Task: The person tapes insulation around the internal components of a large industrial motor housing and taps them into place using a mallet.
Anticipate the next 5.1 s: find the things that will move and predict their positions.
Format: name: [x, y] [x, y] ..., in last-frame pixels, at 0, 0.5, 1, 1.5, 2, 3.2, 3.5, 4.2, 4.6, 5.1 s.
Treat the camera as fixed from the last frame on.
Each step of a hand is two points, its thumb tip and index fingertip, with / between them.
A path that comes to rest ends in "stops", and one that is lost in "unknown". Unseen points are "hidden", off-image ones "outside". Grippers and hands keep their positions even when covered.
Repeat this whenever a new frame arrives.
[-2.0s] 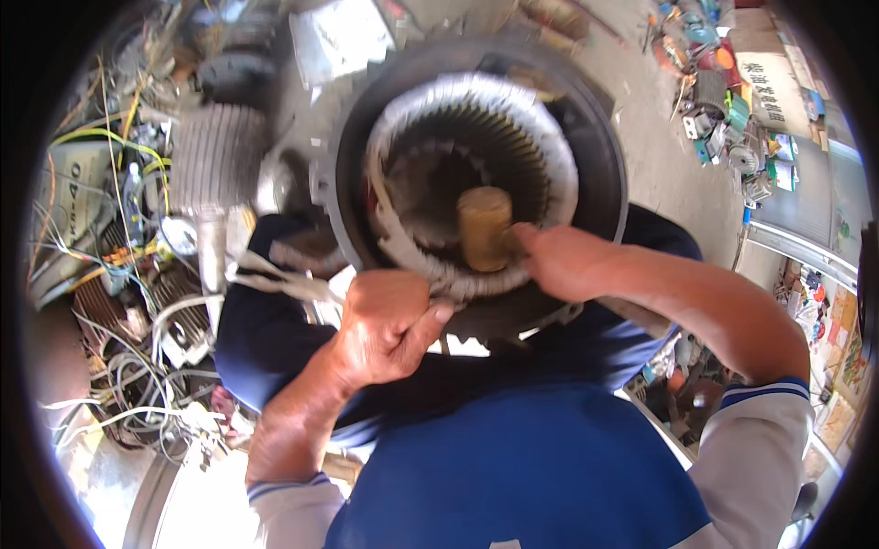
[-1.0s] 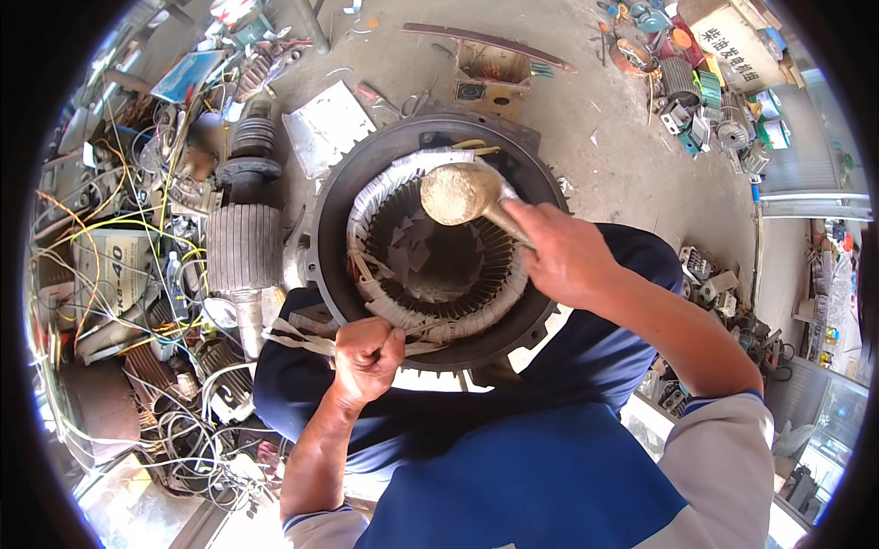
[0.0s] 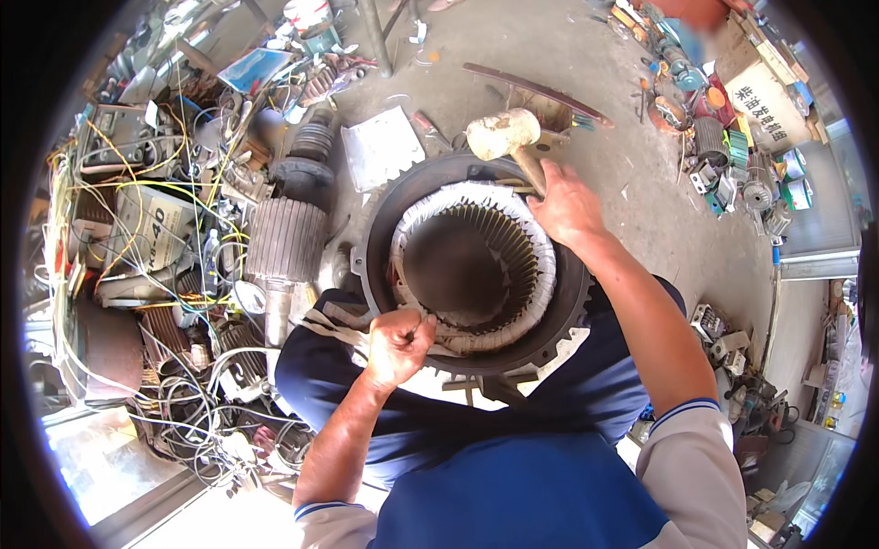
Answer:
wooden mallet: [519, 148] [529, 175] stops
white insulation tape strip: [343, 332] [470, 314] [465, 286] [482, 368] [471, 366] [463, 326] [387, 251] [457, 319] [381, 235] [387, 267]
left hand: [432, 318]/[407, 340] [473, 274]/[470, 277] [457, 266]/[448, 271] [474, 444]/[484, 434] [452, 312]/[446, 316] [468, 228]/[470, 230] [239, 81]/[255, 78] [424, 304]/[428, 292] [328, 172]/[317, 172] [438, 314]/[440, 308]
right hand: [534, 196]/[547, 158] [488, 322]/[479, 308] [476, 327]/[470, 318] [476, 334]/[476, 328] [481, 351]/[483, 351] [484, 347]/[479, 347] [484, 341]/[476, 344] [485, 346]/[479, 346] [487, 347]/[480, 348] [483, 340]/[471, 334]

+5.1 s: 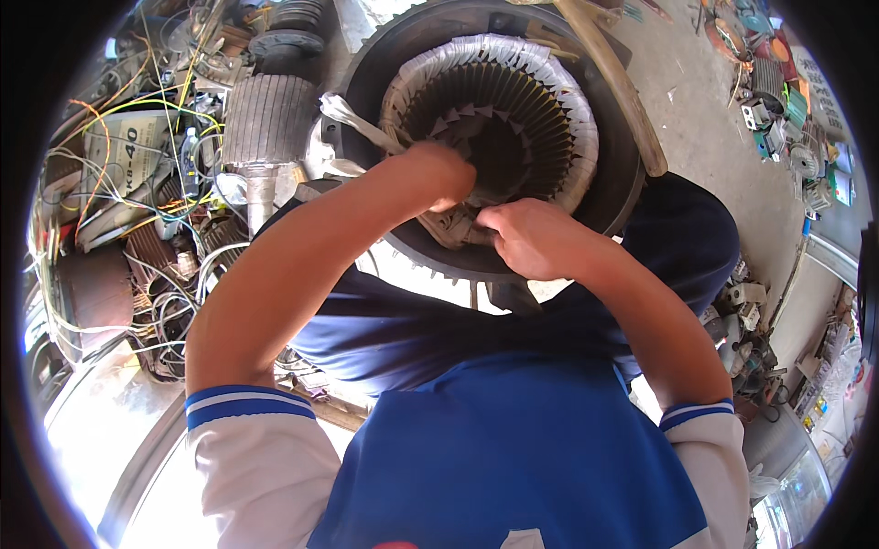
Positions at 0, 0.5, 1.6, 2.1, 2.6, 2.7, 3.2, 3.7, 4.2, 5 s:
wooden mallet: [588, 30] [585, 17] [500, 187] [510, 212] [600, 31] [604, 33] [600, 35] [609, 22] [567, 9] [596, 46]
white insulation tape strip: [378, 135] [339, 176] [321, 163] [327, 160] [426, 209] [462, 188] [479, 156] [476, 177] [466, 186] [477, 170]
left hand: [442, 194]/[445, 186] [455, 218]/[424, 230] [423, 216]/[382, 230] [426, 220]/[383, 233] [434, 179]/[420, 195] [457, 157]/[450, 164] [486, 131]/[471, 129] [476, 153]/[466, 154] [469, 176]/[455, 177] [481, 137]/[474, 137]
right hand: [499, 233]/[483, 222] [597, 54]/[605, 13] [518, 213]/[523, 184] [538, 250]/[534, 204] [630, 97]/[624, 40] [627, 94]/[625, 40] [617, 89]/[623, 44] [615, 70]/[625, 31] [589, 72]/[583, 21] [483, 209]/[479, 195]

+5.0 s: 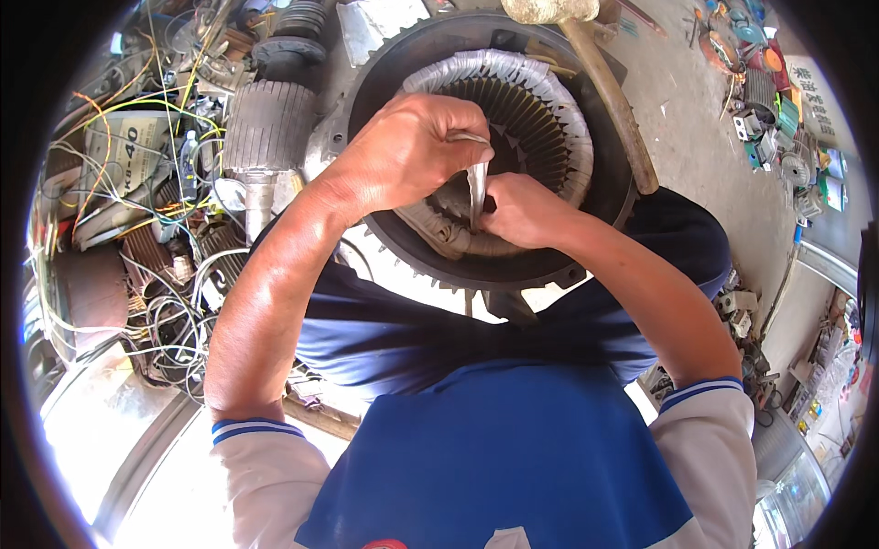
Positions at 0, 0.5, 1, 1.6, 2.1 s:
white insulation tape strip: [477, 183] [480, 319] [483, 273] [476, 273] [475, 268]
left hand: [483, 151]/[476, 151] [418, 244]/[432, 248] [463, 235]/[458, 229] [459, 221]/[449, 217] [450, 215]/[436, 207]
right hand: [481, 220]/[478, 206] [494, 239]/[496, 237] [496, 235]/[497, 237] [475, 239]/[473, 241] [473, 243]/[474, 246]

